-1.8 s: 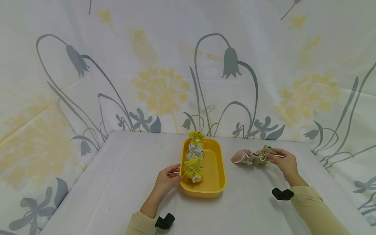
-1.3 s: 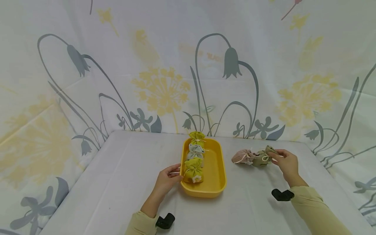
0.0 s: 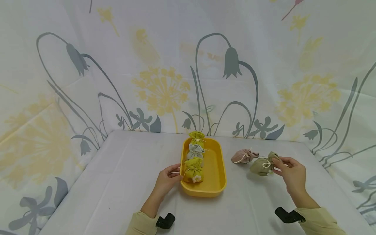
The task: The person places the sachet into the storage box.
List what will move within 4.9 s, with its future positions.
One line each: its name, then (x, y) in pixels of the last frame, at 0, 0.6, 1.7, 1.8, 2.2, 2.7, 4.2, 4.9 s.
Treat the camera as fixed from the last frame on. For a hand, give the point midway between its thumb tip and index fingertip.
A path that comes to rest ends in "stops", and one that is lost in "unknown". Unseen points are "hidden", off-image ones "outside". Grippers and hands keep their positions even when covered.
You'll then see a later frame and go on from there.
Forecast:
olive green drawstring sachet: (262, 166) (248, 161) (219, 147) (217, 147) (213, 146) (213, 139) (211, 152) (213, 151)
right hand: (276, 158) (262, 154) (231, 139) (229, 138) (222, 135) (222, 129) (218, 146) (226, 147)

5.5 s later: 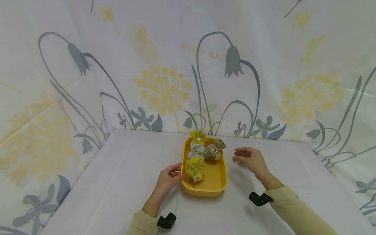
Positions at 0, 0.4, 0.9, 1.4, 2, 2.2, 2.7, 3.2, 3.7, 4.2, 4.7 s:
pink drawstring sachet: (239, 157) (239, 157) (239, 157) (239, 157) (244, 156) (243, 156) (244, 156) (242, 161) (238, 160) (230, 153) (217, 155)
right hand: (235, 153) (244, 157) (254, 160) (260, 156) (254, 153) (252, 153) (251, 151) (249, 151) (243, 149) (237, 142) (223, 143)

